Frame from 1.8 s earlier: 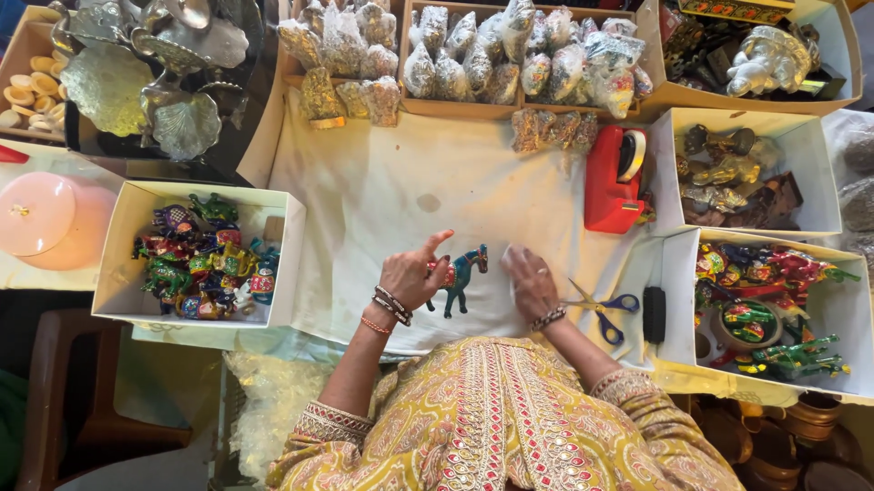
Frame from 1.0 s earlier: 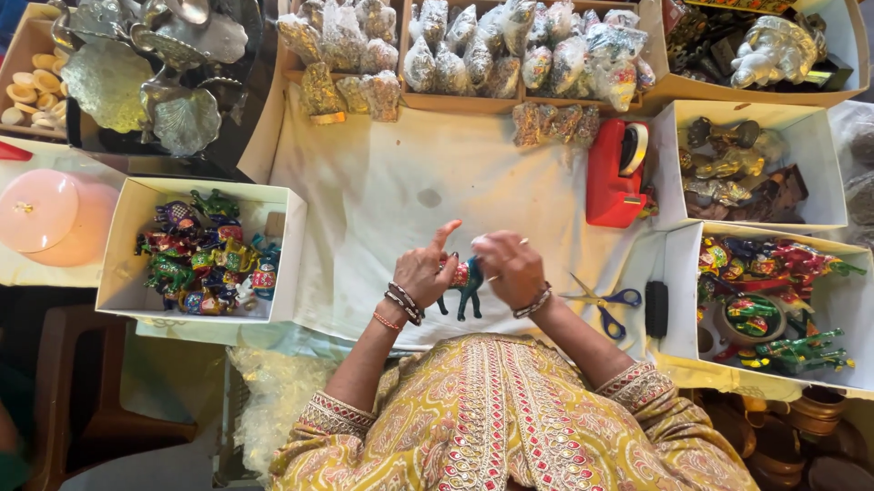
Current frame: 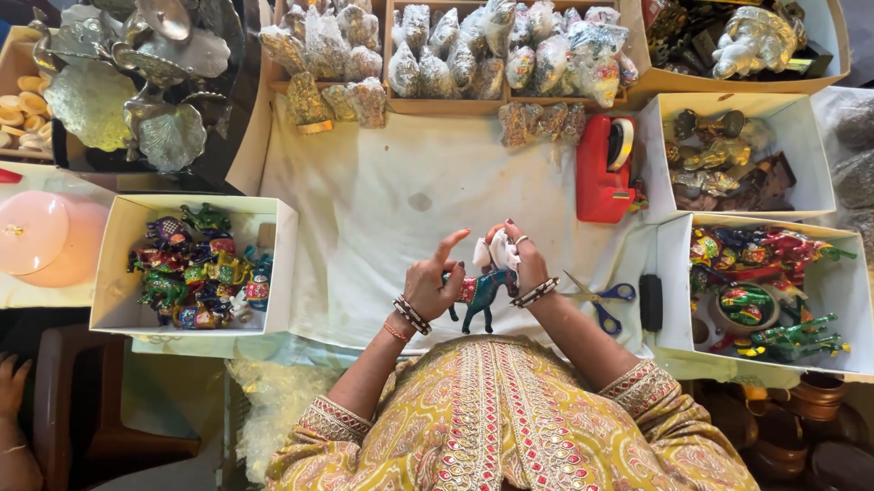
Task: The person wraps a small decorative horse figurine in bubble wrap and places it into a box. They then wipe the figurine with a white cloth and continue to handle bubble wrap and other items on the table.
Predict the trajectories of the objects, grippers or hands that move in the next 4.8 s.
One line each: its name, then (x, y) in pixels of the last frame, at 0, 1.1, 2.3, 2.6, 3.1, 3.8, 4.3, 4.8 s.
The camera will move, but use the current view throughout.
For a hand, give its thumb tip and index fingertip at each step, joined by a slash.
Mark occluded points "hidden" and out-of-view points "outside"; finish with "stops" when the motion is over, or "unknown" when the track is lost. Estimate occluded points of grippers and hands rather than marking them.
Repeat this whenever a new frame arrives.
teal painted horse figurine: (477, 291) (445, 253) (447, 243) (451, 246) (469, 242) (473, 231) (457, 234) (457, 234)
white wiping cloth: (497, 251) (479, 255) (474, 255) (486, 262) (523, 258) (538, 267) stops
left hand: (459, 266)/(463, 228) (421, 241)/(416, 217) (455, 245)/(452, 238) (461, 251)/(458, 240) (475, 257)/(470, 229) (475, 246)/(475, 216) (454, 252)/(433, 200) (424, 291)/(401, 259)
right hand: (512, 223)/(490, 239) (475, 257)/(465, 252) (468, 260)/(477, 240) (486, 252)/(476, 263) (519, 262)/(525, 252) (535, 257)/(543, 255) stops

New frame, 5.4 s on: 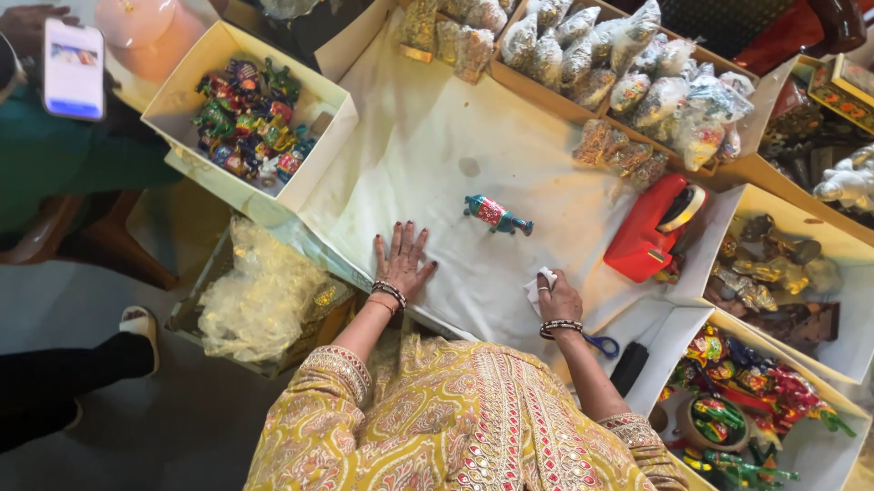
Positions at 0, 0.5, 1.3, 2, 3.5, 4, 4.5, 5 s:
white wiping cloth: (541, 285) (573, 266) (579, 288) (611, 310) stops
bunch of bubble wrap scraps: (262, 293) (262, 293) (245, 303) (274, 293) (242, 298) (247, 306) (264, 309) (277, 296)
left hand: (433, 264)/(425, 229) (434, 262)/(423, 227) (296, 322)/(286, 319) (281, 323)/(268, 331) (341, 300)/(325, 265) (347, 306)/(303, 274) (349, 312)/(318, 279) (313, 309)/(308, 313)
right hand: (540, 275)/(548, 274) (566, 272)/(587, 252) (579, 291)/(577, 286) (525, 290)/(529, 290) (372, 298)/(370, 286) (380, 293)/(382, 294) (382, 331)/(377, 326) (398, 306)/(392, 300)

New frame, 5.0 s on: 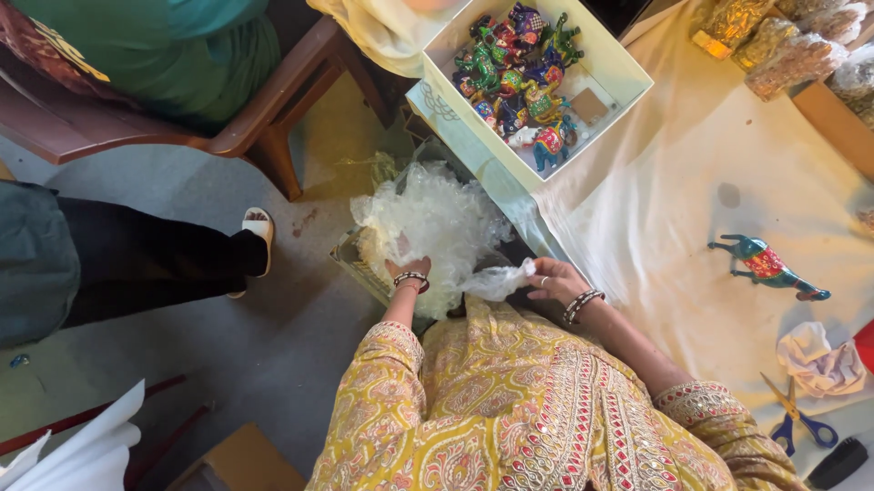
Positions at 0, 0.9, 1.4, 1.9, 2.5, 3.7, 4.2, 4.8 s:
small bubble wrap sheet: hidden hidden hidden hidden (519, 226) (611, 253) (607, 252) (548, 269)
bunch of bubble wrap scraps: (430, 229) (413, 227) (422, 240) (430, 235) (429, 221) (408, 228) stops
left hand: (427, 257)/(418, 260) (434, 247)/(421, 222) (487, 296)/(481, 257) (439, 281)/(442, 247) (444, 267)/(423, 233) (426, 289)/(408, 258) (450, 220)/(448, 198) (510, 243)/(514, 227)
right hand: (530, 279)/(524, 270) (471, 254)/(471, 235) (484, 262)/(496, 250) (507, 253)/(507, 249) (542, 245)/(543, 241) (639, 224)/(631, 221) (631, 236)/(622, 230) (561, 257)/(554, 231)

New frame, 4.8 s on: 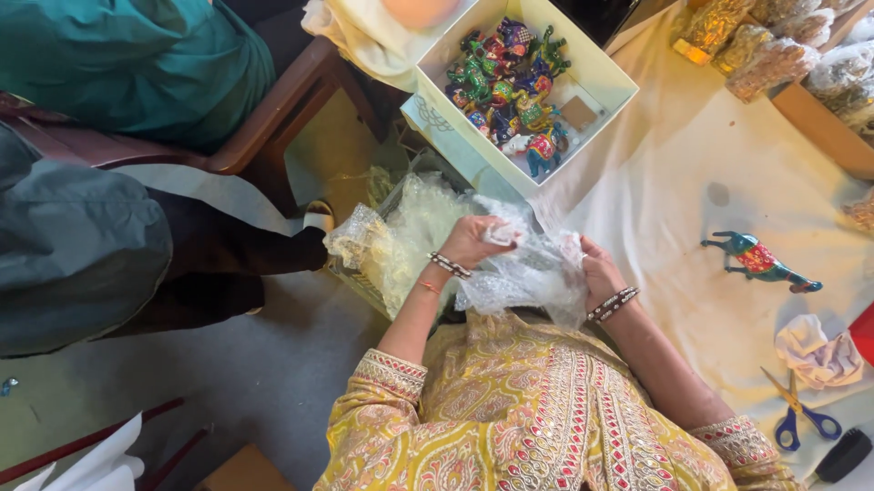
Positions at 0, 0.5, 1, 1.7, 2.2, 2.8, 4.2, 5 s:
small bubble wrap sheet: (553, 273) (567, 275) (584, 248) (544, 281) (526, 319) (577, 328) (512, 258) (520, 300)
bunch of bubble wrap scraps: (403, 239) (422, 236) (406, 252) (406, 252) (400, 264) (408, 257) (398, 271) (414, 257)
left hand: (514, 248)/(517, 232) (432, 256)/(417, 241) (485, 253)/(480, 224) (526, 250)/(552, 246) (440, 229)/(455, 227) (391, 244)/(401, 235) (477, 241)/(497, 234) (438, 301)/(428, 274)
right hand: (565, 260)/(556, 235) (585, 258)/(578, 236) (606, 222)/(596, 213) (570, 268)/(576, 237) (522, 320)/(515, 316) (597, 299)/(590, 301) (499, 317)/(494, 304) (547, 292)/(543, 294)

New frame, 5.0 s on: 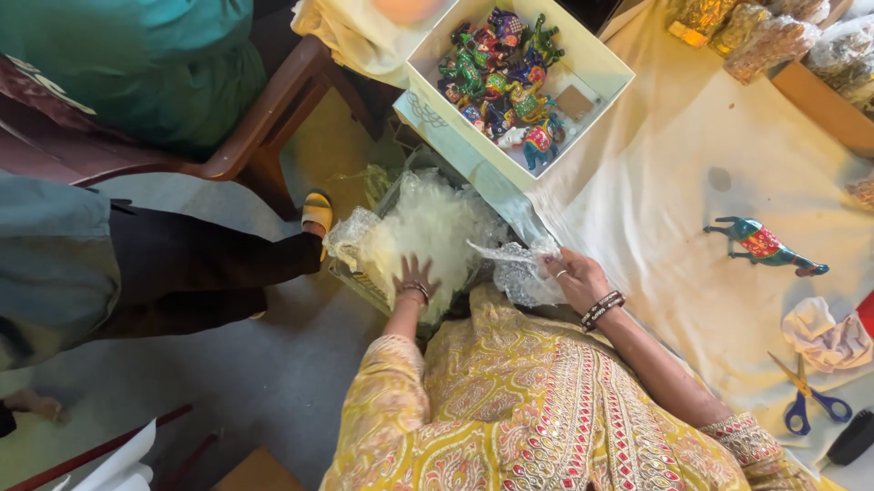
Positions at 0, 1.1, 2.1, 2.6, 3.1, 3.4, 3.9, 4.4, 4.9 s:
teal painted horse figurine: (762, 244) (762, 244) (762, 244) (762, 244) (762, 244) (762, 244) (762, 244) (757, 201) (750, 203)
small bubble wrap sheet: (523, 271) (551, 248) (626, 252) (609, 241) (594, 264) (611, 267) (594, 234) stops
left hand: (442, 282)/(431, 257) (518, 206)/(527, 216) (578, 269)/(577, 253) (478, 261)/(476, 258) (553, 244)/(555, 223) (576, 241)/(565, 220) (602, 300)/(612, 266) (602, 300)/(619, 258) (599, 294)/(617, 252)
right hand: (549, 262)/(546, 265) (619, 274)/(623, 251) (670, 257)/(657, 250) (659, 254)/(644, 249) (644, 257)/(632, 253) (658, 286)/(647, 276) (691, 284)/(713, 273) (682, 261)/(701, 232) (710, 303)/(726, 278)

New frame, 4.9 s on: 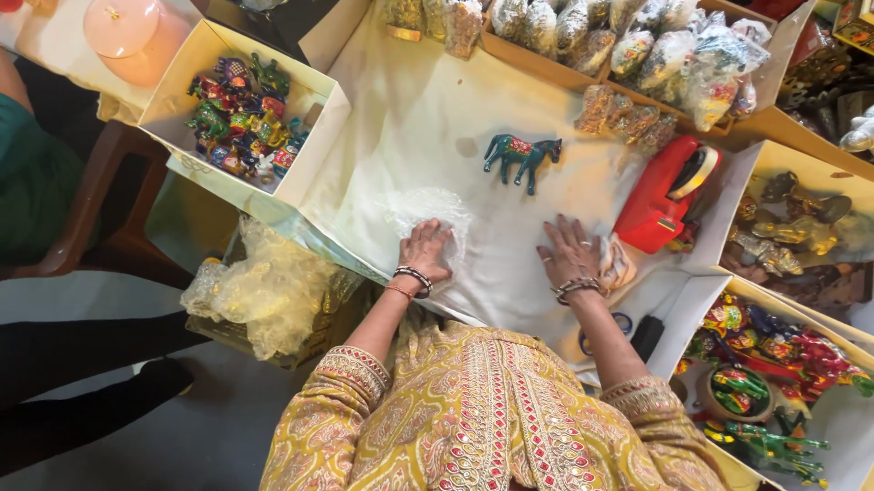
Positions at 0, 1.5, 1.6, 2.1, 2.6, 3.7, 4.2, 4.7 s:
small bubble wrap sheet: (426, 226) (475, 222) (473, 224) (474, 223) (473, 224) (470, 223) stops
left hand: (447, 275)/(450, 231) (454, 285)/(464, 251) (463, 264)/(466, 247) (482, 286)/(485, 231) (480, 291)/(486, 230) (473, 274)/(482, 254) (472, 286)/(479, 237) (472, 293)/(480, 235)
right hand: (540, 251)/(547, 223) (467, 289)/(471, 241) (470, 293)/(470, 243) (496, 294)/(493, 277) (506, 265)/(506, 258) (466, 291)/(486, 238) (489, 271)/(501, 244) (520, 168)/(518, 138)

